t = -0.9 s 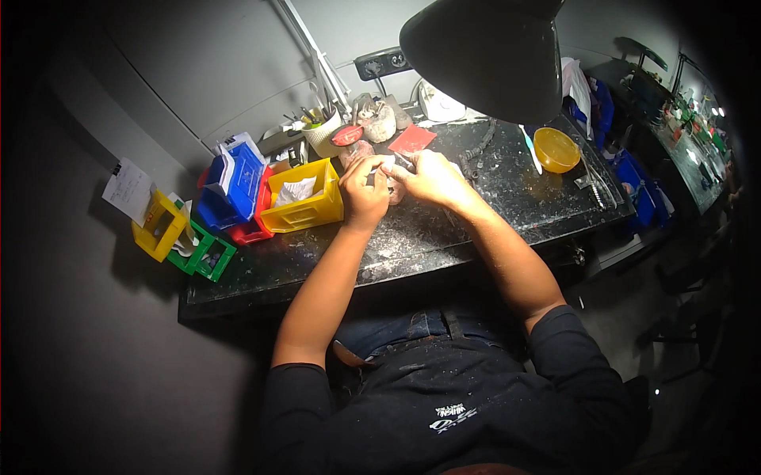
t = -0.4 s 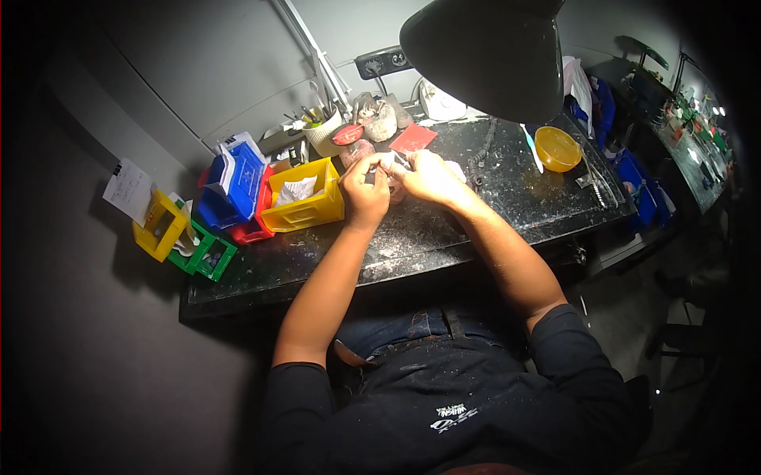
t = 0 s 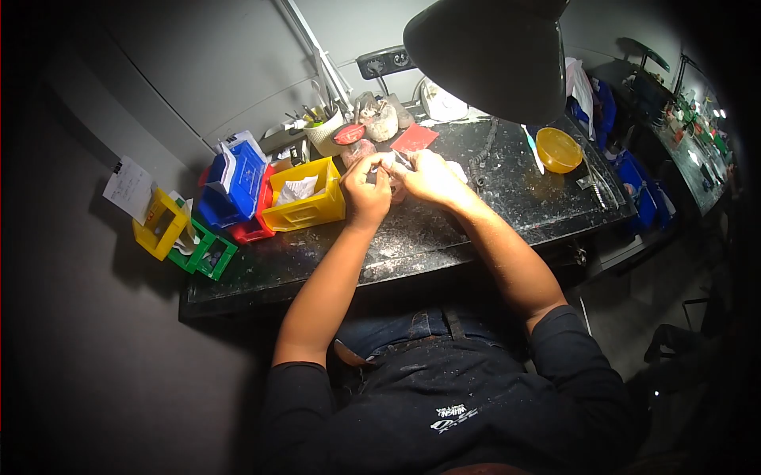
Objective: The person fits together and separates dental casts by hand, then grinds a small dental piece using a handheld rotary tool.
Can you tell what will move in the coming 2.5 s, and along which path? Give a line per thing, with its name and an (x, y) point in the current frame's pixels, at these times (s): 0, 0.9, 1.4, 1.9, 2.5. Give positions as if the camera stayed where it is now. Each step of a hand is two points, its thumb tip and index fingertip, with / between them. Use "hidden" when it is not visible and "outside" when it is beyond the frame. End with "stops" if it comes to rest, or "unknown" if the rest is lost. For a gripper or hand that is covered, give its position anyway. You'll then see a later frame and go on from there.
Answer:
handheld rotary tool: (426, 176) (425, 176) (439, 166) (427, 166) (425, 163)
right hand: (383, 159)/(403, 175) (384, 160)/(405, 171) (399, 153)/(410, 151) (386, 154)/(395, 164) (391, 150)/(396, 163)

